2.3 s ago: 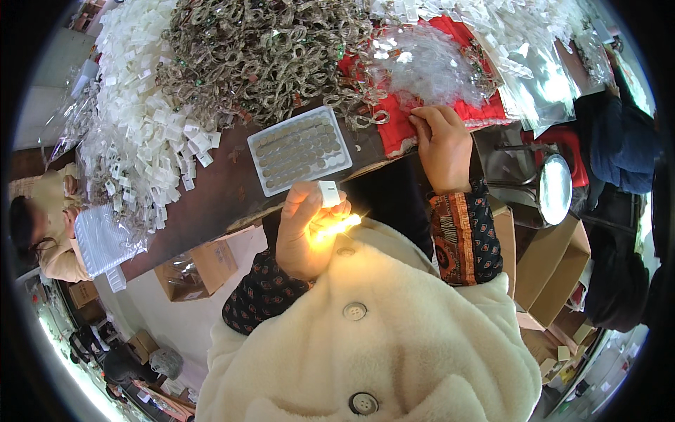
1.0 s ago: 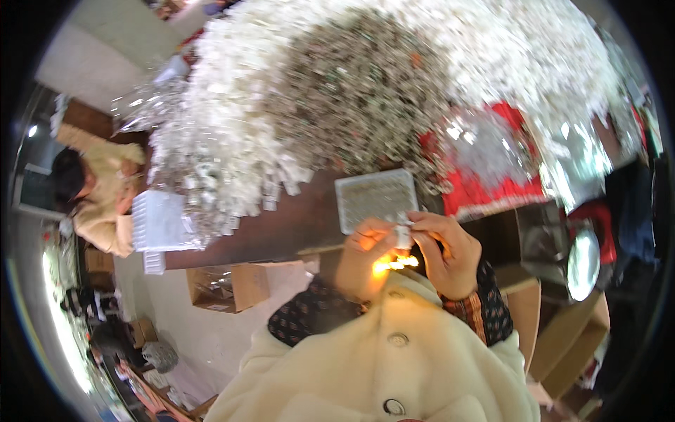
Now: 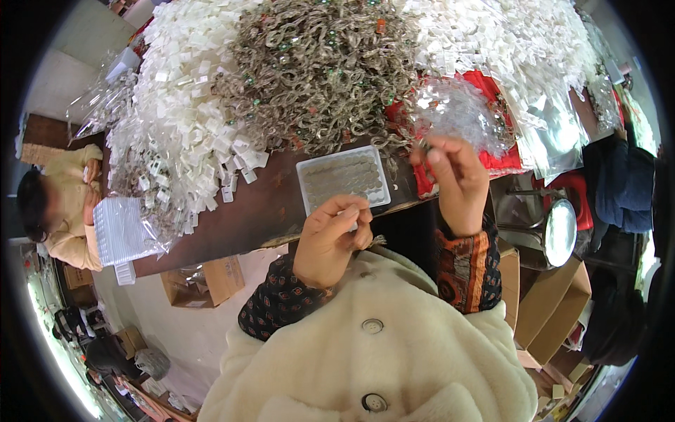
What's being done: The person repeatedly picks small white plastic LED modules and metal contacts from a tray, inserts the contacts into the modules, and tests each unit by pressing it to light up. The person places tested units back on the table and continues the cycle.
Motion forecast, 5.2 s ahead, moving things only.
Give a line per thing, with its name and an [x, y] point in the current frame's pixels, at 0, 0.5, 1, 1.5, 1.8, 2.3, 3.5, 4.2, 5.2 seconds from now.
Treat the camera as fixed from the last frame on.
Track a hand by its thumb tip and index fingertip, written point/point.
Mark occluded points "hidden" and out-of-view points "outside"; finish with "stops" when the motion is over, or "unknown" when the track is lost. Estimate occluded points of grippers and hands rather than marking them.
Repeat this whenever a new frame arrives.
white hinged battery case: hidden hidden hidden [252, 181] [336, 209] [323, 205] [316, 212] [306, 199] [308, 214]
coiled LED wire string: [424, 148] [353, 214] [356, 209] [349, 219] [347, 220] [350, 221] [335, 237] [319, 218] [320, 246]
left hand: [350, 211]/[364, 202] [334, 208]/[336, 197] [240, 160]/[243, 149] [254, 183]/[255, 188] [340, 222]/[333, 200] [327, 224]/[322, 212] [323, 237]/[313, 223] [313, 225]/[305, 212] [304, 229]/[303, 218]
right hand: [422, 161]/[422, 148] [369, 217]/[362, 204] [369, 214]/[364, 204] [364, 223]/[358, 216] [355, 223]/[348, 212] [361, 218]/[352, 211] [342, 245]/[334, 226] [333, 236]/[322, 218] [324, 246]/[323, 232]

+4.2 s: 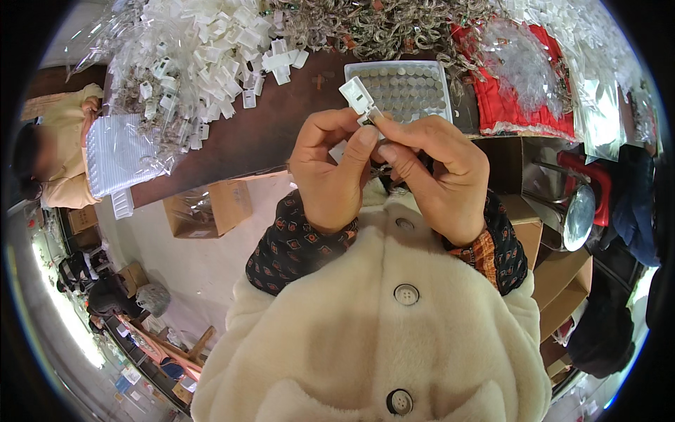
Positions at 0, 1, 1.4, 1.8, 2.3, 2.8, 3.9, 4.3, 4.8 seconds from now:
white hinged battery case: [362, 102] [360, 122] [359, 131] [361, 129] [371, 125] [381, 129] [377, 128] [381, 138] [397, 144]
coiled LED wire string: [376, 129] [370, 165] [377, 187] [375, 181] [376, 179] [385, 187] [385, 188] [384, 201] [391, 208]
left hand: [367, 136]/[356, 120] [351, 142]/[349, 128] [350, 147]/[349, 134] [349, 146]/[351, 135] [357, 140]/[360, 129] [368, 151]/[368, 133] [364, 145]/[366, 131] [363, 152]/[368, 142] [370, 155]/[386, 146]
right hand: [389, 154]/[382, 128] [376, 166]/[381, 146] [428, 147]/[428, 132] [432, 120]/[429, 107] [419, 122]/[409, 107] [405, 163]/[395, 135] [397, 138]/[396, 128] [396, 156]/[393, 142] [408, 127]/[401, 112]

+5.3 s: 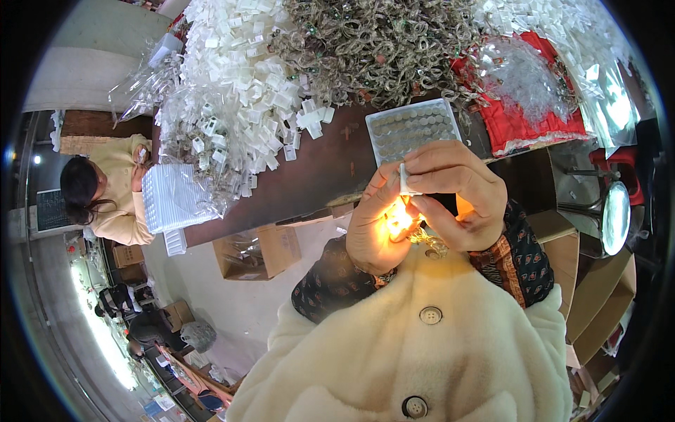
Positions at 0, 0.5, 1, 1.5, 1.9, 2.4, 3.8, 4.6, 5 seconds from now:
white hinged battery case: [405, 179] [401, 177] [327, 129] [435, 176] [456, 167] [433, 192] [412, 184] hidden hidden
coiled LED wire string: [416, 230] [418, 238] [363, 191] [428, 224] [448, 229] [427, 242] [426, 221] hidden hidden
coiled LED wire string: hidden hidden hidden hidden hidden hidden [500, 65] [417, 168] [411, 169]
left hand: [388, 172]/[405, 162] [380, 174]/[404, 169] [308, 142]/[333, 132] [427, 181]/[431, 175] [445, 170]/[446, 159] [423, 198]/[423, 185] [410, 173]/[422, 163] [323, 142]/[314, 128] [310, 154]/[303, 141]
right hand: [419, 195]/[414, 184] [422, 196]/[413, 178] [513, 119]/[514, 110] [522, 118]/[520, 113] [473, 160]/[465, 159] [453, 188]/[443, 180] [494, 76]/[495, 60] [431, 176]/[425, 164] [420, 171]/[414, 160]

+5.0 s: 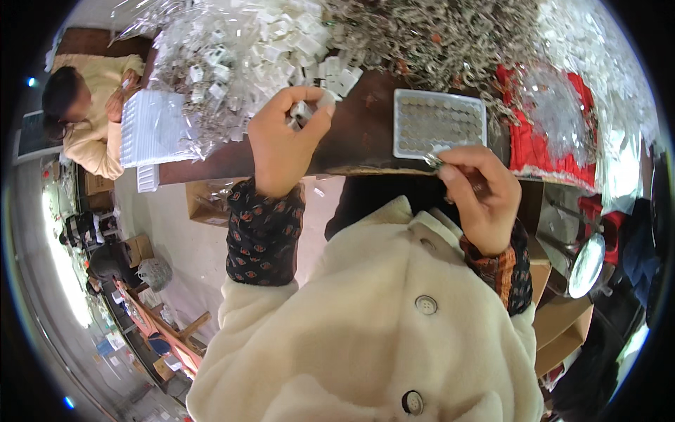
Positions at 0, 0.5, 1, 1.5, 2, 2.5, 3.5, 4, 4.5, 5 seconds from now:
white hinged battery case: [325, 103] [406, 161] [402, 173] [402, 162] [407, 167] [389, 160] [394, 153] [394, 155] [389, 156] [398, 157]
coiled LED wire string: [436, 162] [432, 189] [421, 197] [418, 191] [421, 207] [399, 209] [396, 210] [396, 217] [391, 209] [398, 219]
left hand: [324, 112]/[320, 95] [412, 193]/[404, 164] [409, 203]/[398, 177] [409, 194]/[395, 165] [404, 197]/[391, 179] [385, 185]/[377, 168] [379, 173]/[380, 160] [382, 176]/[385, 165] [376, 169]/[377, 157] [382, 174]/[386, 163]
right hand: [444, 167]/[442, 155] [445, 187]/[444, 173] [433, 207]/[430, 189] [427, 209]/[426, 188] [437, 197]/[450, 193] [412, 210]/[408, 188] [423, 176]/[416, 162] [410, 201]/[398, 171] [420, 158]/[413, 142] [411, 197]/[407, 176]

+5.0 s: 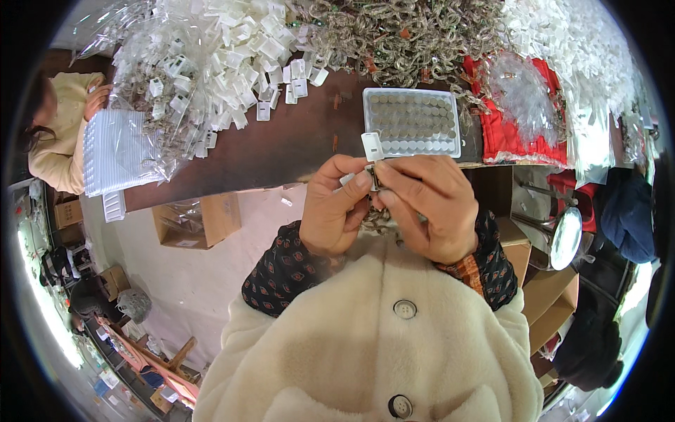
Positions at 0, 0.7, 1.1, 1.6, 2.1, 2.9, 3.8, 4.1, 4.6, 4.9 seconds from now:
white hinged battery case: [373, 157] [403, 191] [412, 187] [440, 187] [443, 187] [436, 185] [442, 187] [440, 183] [423, 192] [417, 183]
coiled LED wire string: [380, 220] [400, 236] [410, 234] [434, 233] [443, 227] [430, 226] [435, 228] [432, 228] [407, 231] [409, 232]
left hand: [358, 176]/[360, 164] [380, 183]/[394, 170] [390, 176]/[403, 173] [427, 178]/[430, 182] [431, 181]/[437, 177] [423, 181]/[426, 177] [429, 180]/[434, 175] [421, 173]/[426, 165] [417, 183]/[417, 173] [397, 175]/[407, 165]
right hand: [391, 197]/[386, 176] [412, 210]/[414, 196] [424, 199]/[428, 190] [443, 201]/[454, 191] [511, 155]/[516, 146] [505, 126]/[507, 123] [517, 133]/[516, 121] [465, 185]/[458, 163] [443, 206]/[432, 183] [452, 175]/[451, 165]

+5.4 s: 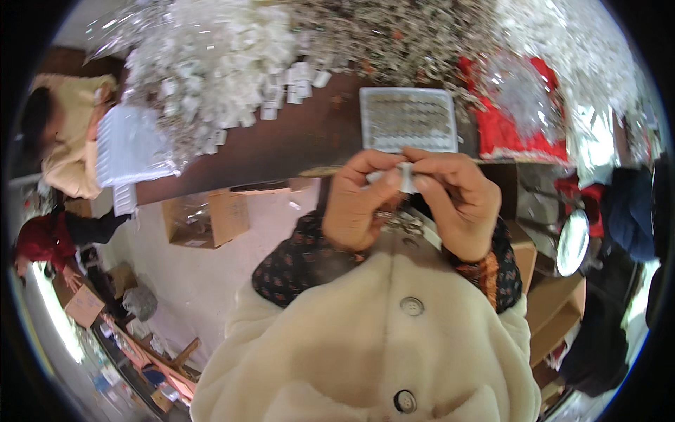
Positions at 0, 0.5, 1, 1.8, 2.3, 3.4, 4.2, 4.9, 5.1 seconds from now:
white hinged battery case: [405, 177] [292, 93] hidden hidden hidden hidden hidden hidden hidden
coiled LED wire string: [402, 222] [309, 147] hidden hidden hidden hidden hidden hidden hidden
white hinged battery case: hidden hidden hidden [416, 178] [421, 170] [386, 153] [382, 165] [379, 153] [368, 146]
coiled LED wire string: hidden hidden hidden hidden [505, 77] [413, 168] [400, 178] [400, 188] [403, 207]
left hand: [393, 174]/[398, 165] [274, 110]/[267, 95] [286, 82]/[275, 64] [407, 184]/[407, 174] [405, 172]/[411, 162] [388, 180]/[381, 150] [392, 191]/[386, 161] [378, 181]/[365, 160] [369, 175]/[356, 160]
right hand: [420, 180]/[416, 165] [442, 172]/[439, 150] [419, 176]/[414, 163] [438, 184]/[434, 169] [495, 73]/[505, 70] [426, 172]/[421, 157] [412, 186]/[407, 168] [409, 177]/[415, 160] [395, 178]/[403, 162]

